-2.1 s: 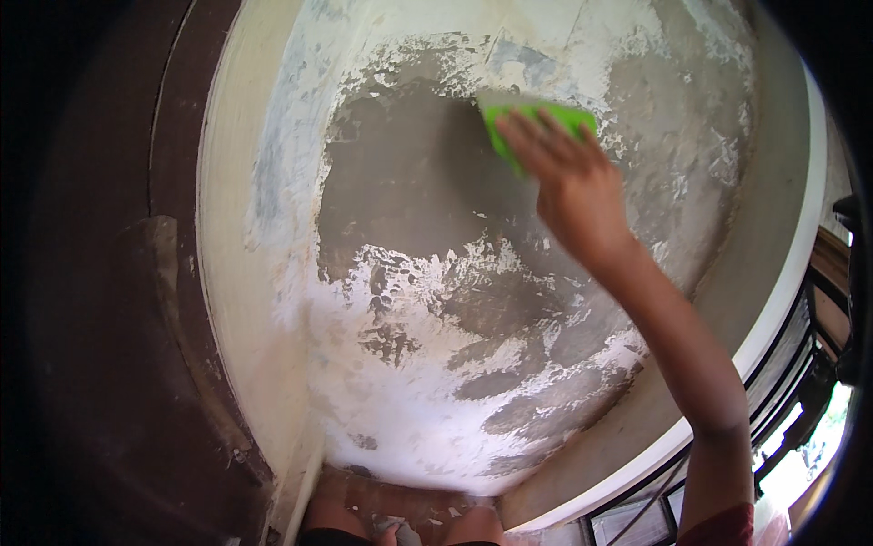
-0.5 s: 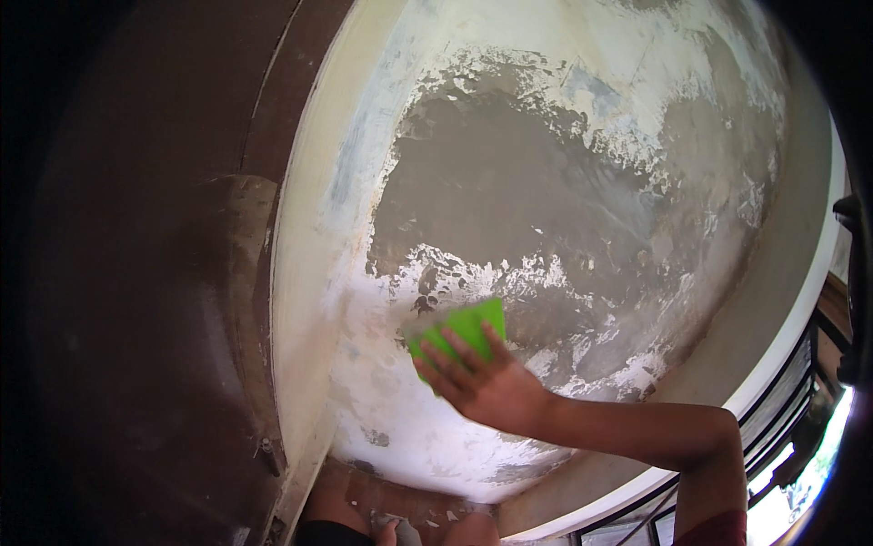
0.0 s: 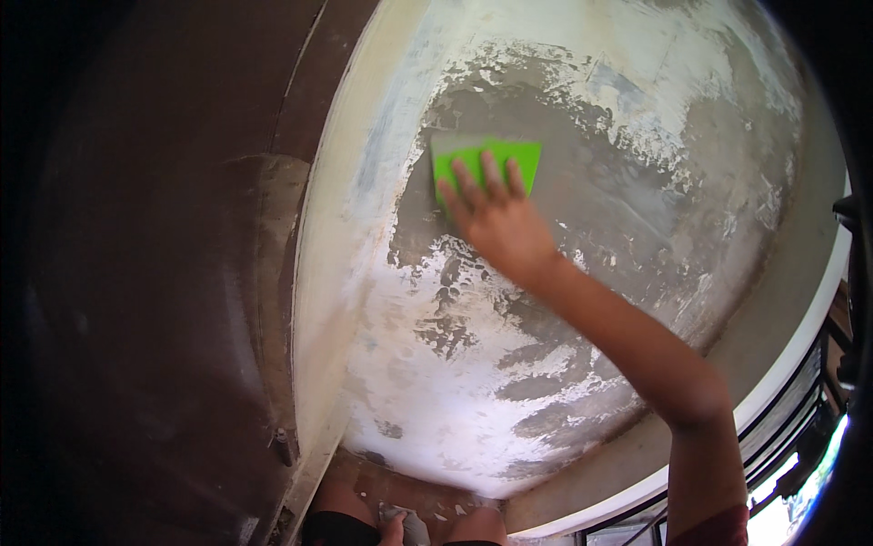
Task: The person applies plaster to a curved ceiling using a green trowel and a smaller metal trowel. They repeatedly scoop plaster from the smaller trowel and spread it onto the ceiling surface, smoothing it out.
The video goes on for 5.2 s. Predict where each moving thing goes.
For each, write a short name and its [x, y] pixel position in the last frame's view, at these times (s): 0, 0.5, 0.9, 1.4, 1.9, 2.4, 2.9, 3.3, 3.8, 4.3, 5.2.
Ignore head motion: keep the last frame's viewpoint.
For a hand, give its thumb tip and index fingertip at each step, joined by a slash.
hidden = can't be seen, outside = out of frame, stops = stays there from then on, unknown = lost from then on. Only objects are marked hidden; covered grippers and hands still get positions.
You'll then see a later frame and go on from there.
green plastic trowel: [484, 172] [440, 437] [489, 445] [433, 258] [477, 323] [444, 235] [493, 315] [502, 252] [460, 307] [493, 231] [495, 302]
right hand: [476, 213]/[444, 178] [455, 470]/[430, 453] [505, 457]/[509, 433] [443, 306]/[424, 282] [472, 364]/[461, 338] [447, 283]/[430, 255] [498, 362]/[480, 335] [503, 293]/[486, 250] [456, 345]/[441, 320] [490, 268]/[469, 227] [487, 349]/[475, 321]

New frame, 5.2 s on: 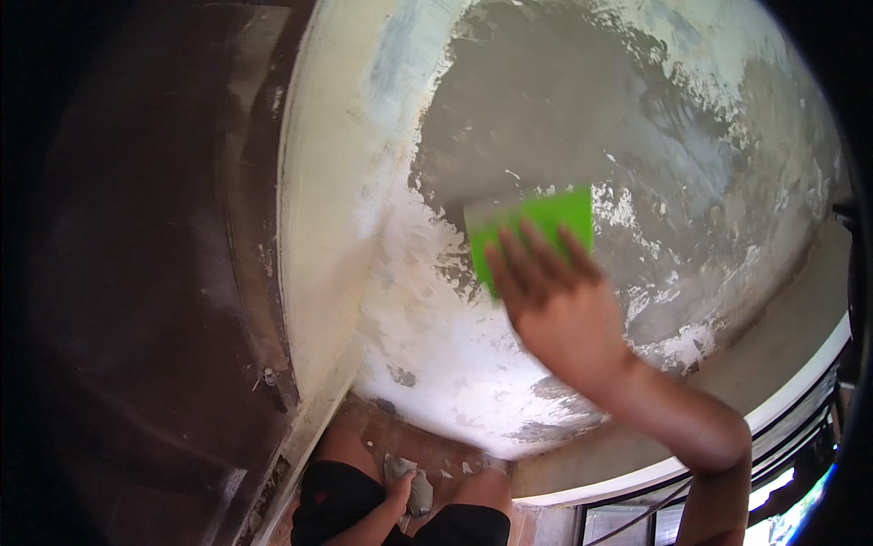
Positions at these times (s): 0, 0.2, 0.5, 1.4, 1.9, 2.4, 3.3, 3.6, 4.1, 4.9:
green plastic trowel: [529, 238] [493, 143] [520, 268] [460, 241] [535, 168] [452, 218] [452, 526] [462, 527] [468, 534] [495, 505]
plastic bag of gray plaster: [415, 489] [413, 490] [412, 490] [413, 490] [415, 489] [414, 491] [407, 545] outside outside [388, 519]
left hand: [413, 472]/[398, 472] [411, 471]/[398, 471] [410, 472]/[398, 475] [412, 472]/[398, 473] [413, 472]/[401, 474] [412, 473]/[398, 475] [424, 542]/[419, 530] outside/[436, 536] outside/[431, 532] [359, 480]/[382, 476]
right hand: [516, 292]/[505, 258] [485, 201]/[470, 164] [522, 316]/[506, 289] [462, 290]/[445, 262] [541, 228]/[511, 181] [441, 259]/[424, 227] [474, 525]/[465, 499] [486, 523]/[475, 498] [488, 532]/[475, 503] [517, 500]/[499, 474]

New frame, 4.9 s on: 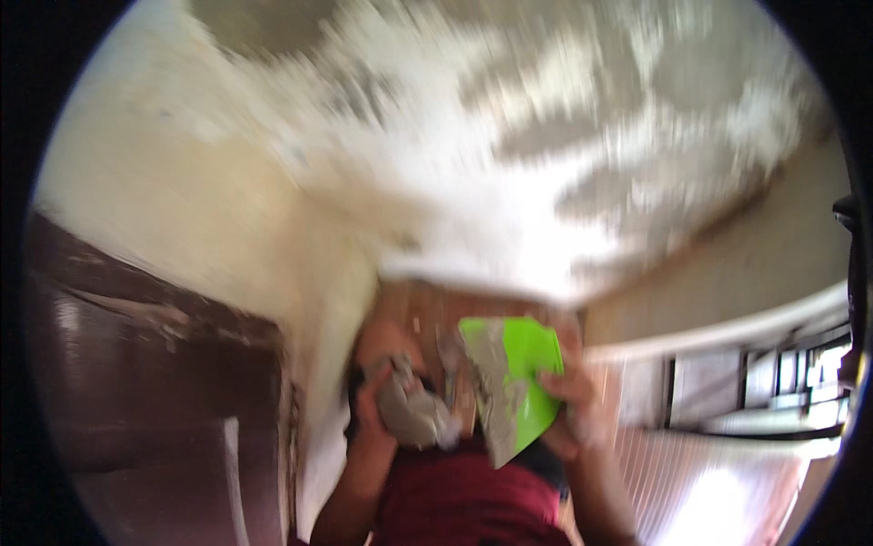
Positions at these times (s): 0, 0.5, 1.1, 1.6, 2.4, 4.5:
green plastic trowel: [511, 382] hidden [356, 52] outside [342, 2] outside
plastic bag of gray plaster: [413, 411] [463, 344] [465, 334] [466, 334] [470, 335] [463, 343]
left hand: [371, 373]/[398, 360] [445, 319]/[457, 319] [443, 313]/[453, 312] [444, 313]/[452, 312] [447, 317]/[455, 316] [443, 321]/[452, 321]
right hand: [538, 374]/[518, 334] outside [381, 102]/[339, 93] outside [364, 45]/[317, 31] [409, 42]/[350, 20]

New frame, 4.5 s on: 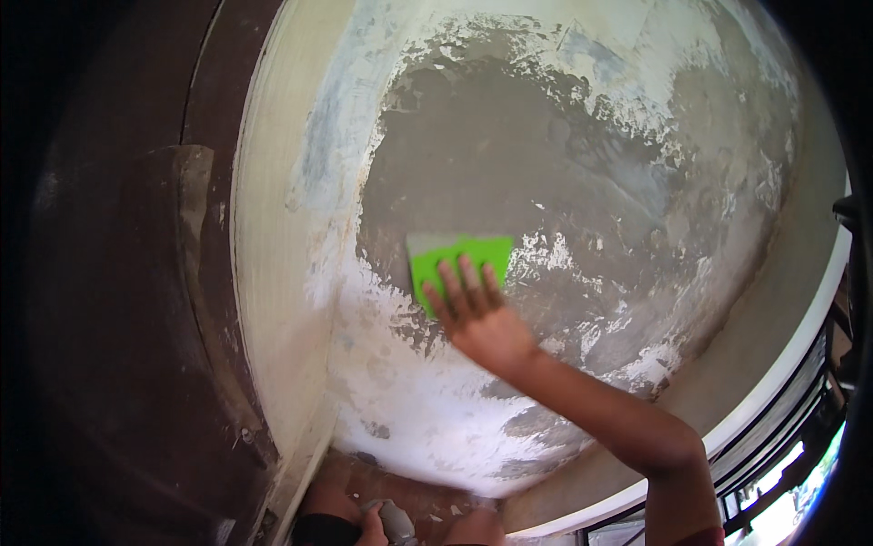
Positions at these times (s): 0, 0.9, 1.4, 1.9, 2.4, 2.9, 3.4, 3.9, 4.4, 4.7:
green plastic trowel: [458, 270] [407, 251] [454, 328] [454, 181] [483, 312] [498, 248] [440, 368] [503, 274] [443, 381] [471, 257]
right hand: [459, 312]/[432, 279] [429, 298]/[398, 280] [477, 367]/[450, 354] [478, 227]/[437, 197] [502, 355]/[474, 336] [507, 299]/[478, 266] [456, 407]/[441, 395] [511, 317]/[484, 290] [455, 419]/[432, 399] [497, 313]/[448, 280]

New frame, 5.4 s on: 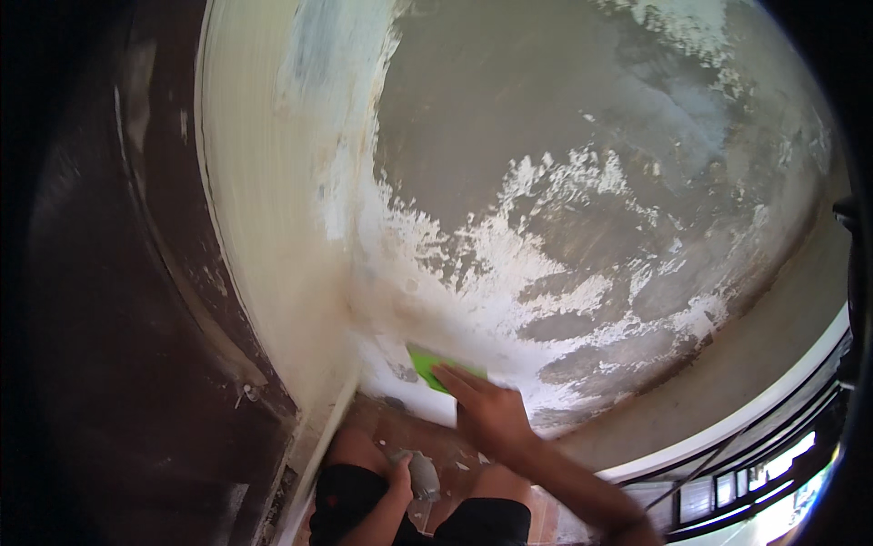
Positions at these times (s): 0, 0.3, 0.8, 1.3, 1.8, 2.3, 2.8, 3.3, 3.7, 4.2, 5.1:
green plastic trowel: [443, 371] [495, 471] [497, 479] [515, 482] [563, 451] [563, 113] [445, 270] [572, 108] [453, 256] [565, 70] [521, 91]
plastic bag of gray plaster: [421, 475] [414, 496] [454, 483] [445, 515] hidden hidden hidden [425, 487] stops
left hand: [410, 453]/[414, 455] [404, 464]/[415, 465] [443, 469]/[444, 452] [430, 499]/[449, 496] [431, 476]/[448, 474] [414, 486]/[431, 486] stops
right hand: [464, 399]/[444, 371] [506, 474]/[503, 461] [513, 489]/[510, 477] [534, 491]/[522, 478] [574, 450]/[573, 440] [559, 160]/[524, 101] [443, 312]/[413, 277] [565, 161]/[523, 94] [454, 300]/[418, 273] [565, 134]/[518, 60] [529, 153]/[464, 88]

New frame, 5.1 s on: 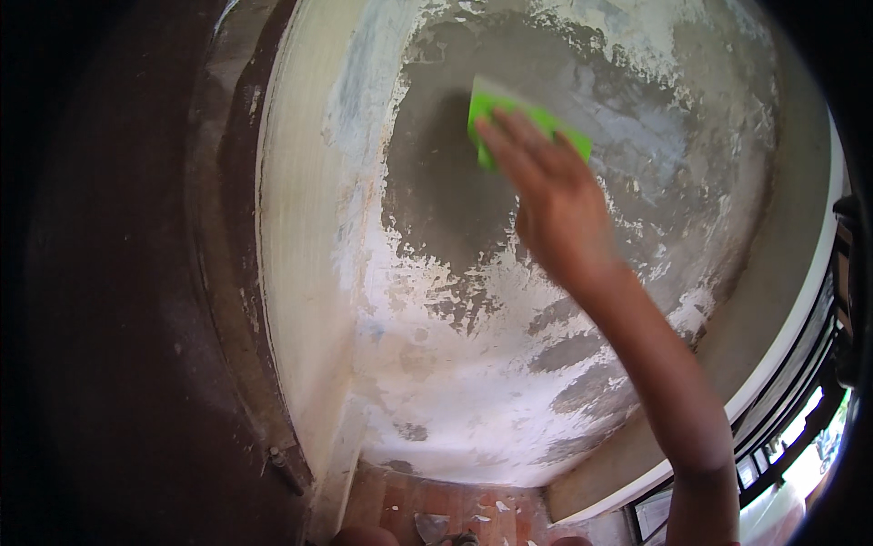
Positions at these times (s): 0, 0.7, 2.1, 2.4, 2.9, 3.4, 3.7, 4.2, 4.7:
green plastic trowel: [524, 130] [447, 346] [590, 49] [531, 136] [449, 314] [476, 82] [476, 186] [494, 199] [503, 270]
right hand: [531, 187]/[476, 129] [458, 384]/[421, 371] [598, 86]/[559, 32] [532, 184]/[489, 143] [467, 347]/[423, 326] [510, 110]/[454, 78] [503, 226]/[459, 204] [531, 239]/[477, 231] [522, 312]/[494, 295]

